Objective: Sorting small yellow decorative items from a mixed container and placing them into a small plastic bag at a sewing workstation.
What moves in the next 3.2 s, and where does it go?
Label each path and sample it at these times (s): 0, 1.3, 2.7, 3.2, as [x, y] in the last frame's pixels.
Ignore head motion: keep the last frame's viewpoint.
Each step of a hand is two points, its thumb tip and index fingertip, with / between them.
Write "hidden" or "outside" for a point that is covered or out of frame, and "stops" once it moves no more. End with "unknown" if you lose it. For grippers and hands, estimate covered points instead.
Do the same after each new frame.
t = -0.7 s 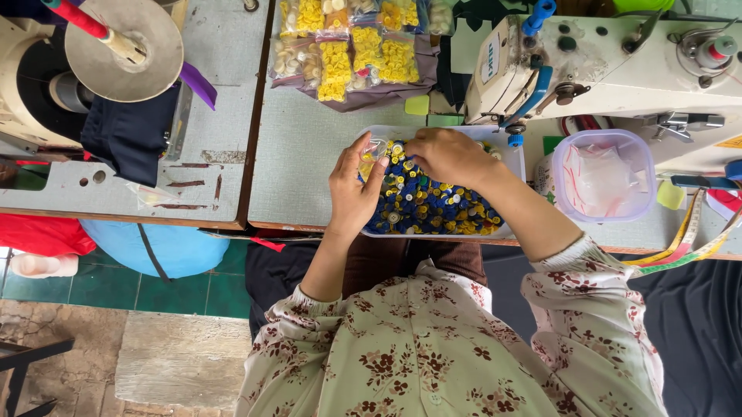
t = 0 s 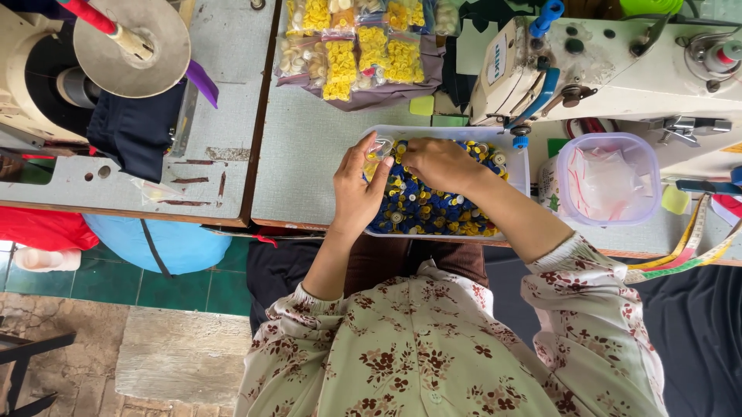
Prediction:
right hand: [410, 168]/[406, 164] [394, 183]/[397, 183] [414, 141]/[405, 146] [410, 168]/[416, 176]

